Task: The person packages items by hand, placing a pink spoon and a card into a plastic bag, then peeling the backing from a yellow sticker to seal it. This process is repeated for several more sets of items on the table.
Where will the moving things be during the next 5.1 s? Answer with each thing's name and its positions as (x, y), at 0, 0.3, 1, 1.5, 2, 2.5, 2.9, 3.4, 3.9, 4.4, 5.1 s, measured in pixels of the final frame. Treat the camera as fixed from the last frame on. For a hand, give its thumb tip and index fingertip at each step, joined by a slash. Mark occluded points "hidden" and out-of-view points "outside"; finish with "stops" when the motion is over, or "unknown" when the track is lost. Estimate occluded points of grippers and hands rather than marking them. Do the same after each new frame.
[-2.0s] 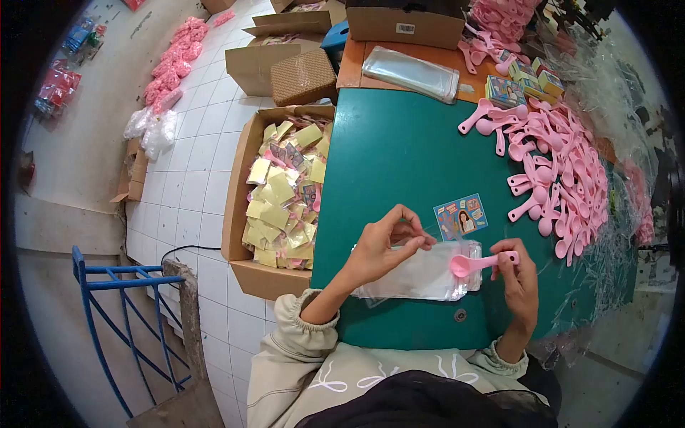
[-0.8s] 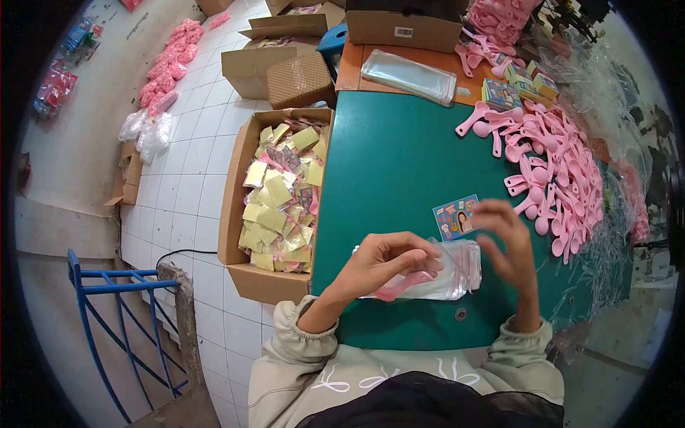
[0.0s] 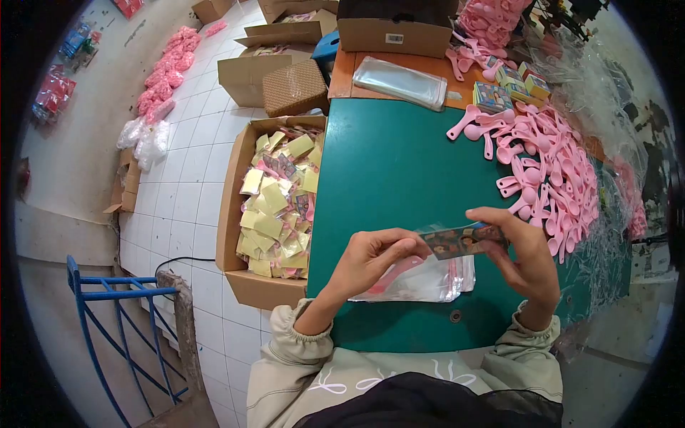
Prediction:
pink plastic spoon: (394, 273) (410, 282) (403, 277) (422, 254) hidden hidden hidden (407, 269) (420, 267) (416, 284) (414, 286)
clear plastic bag: (407, 263) (421, 270) (416, 266) (430, 253) (395, 249) (395, 248) (398, 253) (396, 256) (404, 263) (399, 259) (396, 257)
picture card with yellow back: (462, 241) (452, 266) (420, 258) (424, 245) (395, 233) (395, 235) (398, 242) (395, 235) (399, 237) (398, 253) (395, 253)
left hand: (413, 242)/(424, 242) (428, 263)/(434, 256) (379, 278)/(372, 215) (384, 261)/(360, 206) (372, 288)/(365, 248) (380, 294)/(345, 250) (382, 282)/(350, 235) (378, 274)/(379, 248) (384, 281)/(398, 282) (380, 302)/(380, 294) (385, 294)/(380, 283)
right hand: (485, 243)/(475, 213) (467, 266)/(462, 246) (445, 265)/(463, 259) (454, 255)/(459, 244) (392, 303)/(397, 290) (392, 311)/(394, 297) (394, 316)/(395, 307) (524, 284)/(537, 276) (441, 288)/(445, 257) (426, 297)/(428, 288) (424, 278)/(423, 269)

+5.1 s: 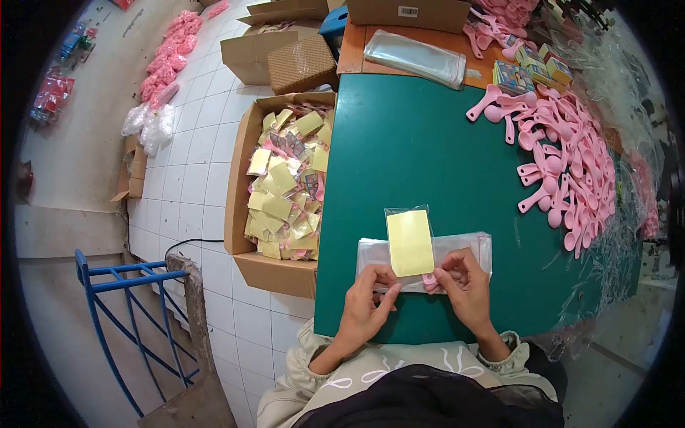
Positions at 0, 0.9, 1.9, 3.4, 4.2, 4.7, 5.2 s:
pink plastic spoon: (537, 196) (533, 182) (501, 177) (404, 221) (400, 232) (418, 222) (433, 214)
clear plastic bag: hidden (425, 249) (439, 209) (421, 186) (417, 205) (448, 230) (446, 205)
picture card with yellow back: hidden hidden hidden (517, 76) (491, 174) (466, 220) (448, 198)
left hand: (398, 287)/(393, 275) (380, 207)/(373, 198) (431, 204)/(426, 190) (400, 175)/(420, 169) (416, 186)/(431, 188) (457, 223)/(462, 178) (423, 222)/(413, 162)
right hand: (440, 271)/(439, 262) (514, 196)/(513, 186) (524, 163)/(530, 147) (535, 69)/(543, 69) (523, 171)/(523, 154) (464, 232)/(463, 210) (477, 198)/(489, 190)

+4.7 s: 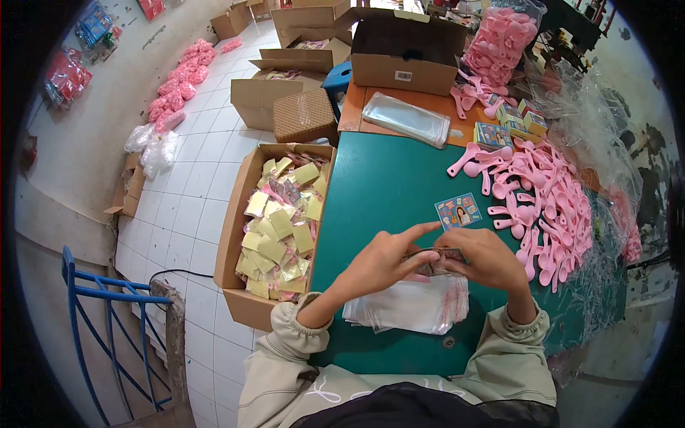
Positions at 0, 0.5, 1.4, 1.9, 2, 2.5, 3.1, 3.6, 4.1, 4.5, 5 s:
pink plastic spoon: (400, 258) (414, 252) (408, 220) hidden hidden hidden (407, 241) (409, 236) (413, 232) (411, 232) (407, 231)
clear plastic bag: (426, 263) (424, 244) (396, 208) (397, 206) (398, 206) (399, 210) (396, 225) (398, 224) (397, 212) (393, 209) (391, 210)
picture card with yellow back: (441, 257) (426, 240) (397, 191) (399, 192) (398, 192) (398, 198) (395, 212) (396, 208) (397, 208) (393, 207) (390, 206)
left hand: (434, 259)/(438, 222) (405, 258)/(398, 209) (381, 241)/(375, 218) (381, 246)/(377, 217) (382, 248)/(379, 215) (386, 257)/(392, 219) (387, 241)/(391, 222) (389, 239)/(400, 236) (389, 249)/(388, 241) (388, 243)/(381, 240) (386, 239)/(380, 222)
right hand: (440, 267)/(439, 248) (452, 240)/(462, 232) (410, 259)/(407, 232) (394, 253)/(395, 242) (393, 254)/(395, 243) (395, 262)/(397, 251) (427, 278)/(431, 269) (473, 220)/(478, 193) (418, 240)/(421, 233) (417, 225)/(419, 224) (414, 227)/(410, 212)

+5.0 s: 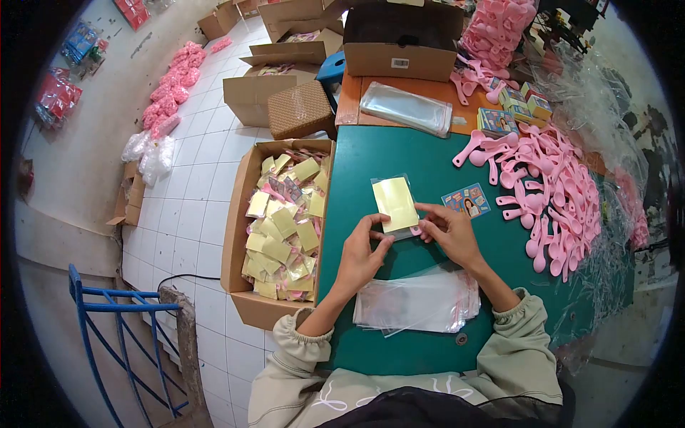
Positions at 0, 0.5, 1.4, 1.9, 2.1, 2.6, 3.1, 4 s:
picture card with yellow back: (466, 202) (466, 202) (466, 202) (466, 202) (466, 202) (466, 202) (467, 207) (468, 255)
pink plastic spoon: hidden (507, 182) (462, 245) (469, 218) (456, 230) (414, 282) (400, 272) (421, 277)
clear plastic bag: hidden (423, 285) (427, 287) (426, 261) (428, 261) (420, 266) (408, 248) (428, 265)
left hand: (393, 238)/(386, 220) (266, 237)/(254, 220) (431, 274)/(426, 270) (424, 250)/(419, 234) (424, 246)/(425, 230) (424, 242)/(439, 251) (405, 225)/(421, 233) (438, 258)/(440, 247)
right hand: (422, 224)/(416, 208) (498, 184)/(503, 173) (470, 219)/(473, 219) (494, 193)/(502, 186) (477, 206)/(486, 197) (460, 259)/(455, 237) (482, 212)/(479, 192) (491, 249)/(490, 237)

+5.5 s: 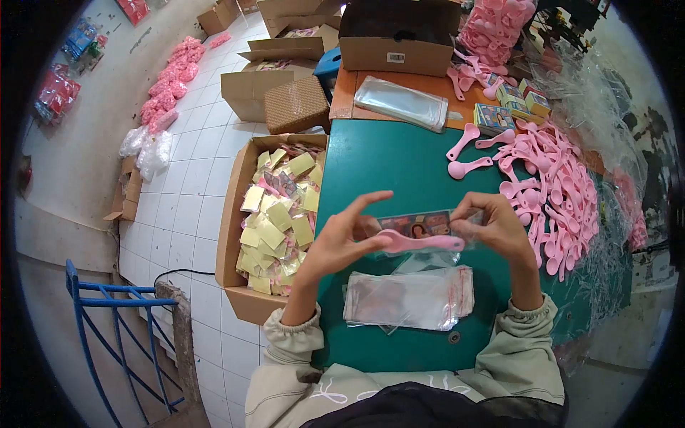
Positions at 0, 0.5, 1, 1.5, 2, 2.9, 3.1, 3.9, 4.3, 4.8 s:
picture card with yellow back: (417, 227) (423, 207) (402, 191) (408, 177) (407, 177) (401, 188) stops
pink plastic spoon: (418, 243) (427, 218) (416, 222) (418, 211) (419, 206) (412, 220) (412, 219) stops
clear plastic bag: (423, 233) (429, 214) (405, 207) (409, 199) (408, 197) (403, 210) (403, 208) (402, 200) (402, 205) (400, 193)
left hand: (393, 245)/(387, 193) (389, 218)/(369, 178) (397, 235)/(380, 194) (388, 240)/(384, 206) (389, 235)/(389, 209) (389, 228)/(390, 206) (388, 229)/(395, 217) (400, 232)/(408, 228) (385, 224)/(388, 206) (395, 228)/(390, 222)
right hand: (454, 229)/(452, 220) (450, 212)/(448, 201) (422, 224)/(413, 208) (425, 216)/(416, 198) (405, 249)/(405, 238) (526, 211)/(530, 205) (564, 165)/(562, 156) (422, 225)/(426, 218) (424, 222)/(425, 216) (427, 214)/(426, 215)

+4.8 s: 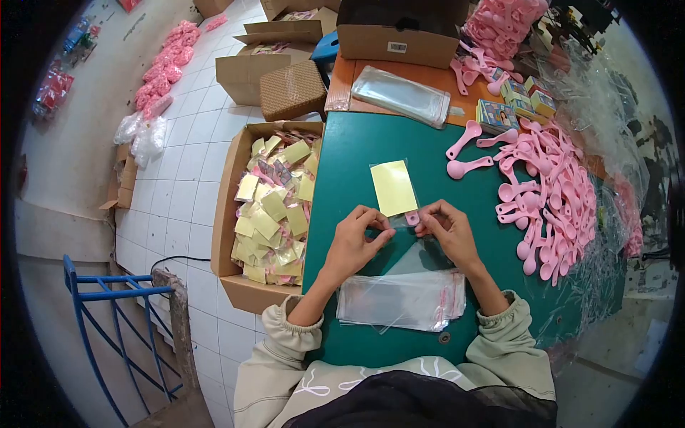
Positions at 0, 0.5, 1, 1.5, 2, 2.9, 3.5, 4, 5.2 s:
picture card with yellow back: (394, 188) (394, 190) (393, 189) (272, 184) hidden hidden hidden hidden hidden
pink plastic spoon: (411, 217) (413, 218) (411, 219) (292, 208) hidden hidden hidden hidden hidden
clear plastic bag: (396, 194) (396, 196) (395, 196) (275, 189) hidden hidden hidden hidden hidden
pink plastic spoon: (469, 166) (469, 166) (469, 166) (468, 167) (477, 175) (453, 231) (460, 196) (444, 221) (390, 240)
clear plastic bag: (415, 264) (415, 264) (415, 264) (415, 264) (420, 257) (416, 258) (420, 246) (417, 245) (403, 206)
left hand: (389, 230)/(385, 223) (391, 227)/(381, 218) (390, 231)/(386, 208) (267, 220)/(259, 196) (410, 255)/(408, 242) (412, 242)/(412, 222) (407, 233)/(400, 204) (408, 233)/(404, 209) (389, 195)/(410, 202)
right hand: (423, 217)/(422, 218) (424, 211)/(430, 209) (421, 214)/(416, 196) (488, 175)/(480, 158) (494, 179)/(491, 167) (466, 212)/(468, 205) (486, 176)/(494, 169) (467, 195)/(478, 188) (518, 116)/(525, 120)

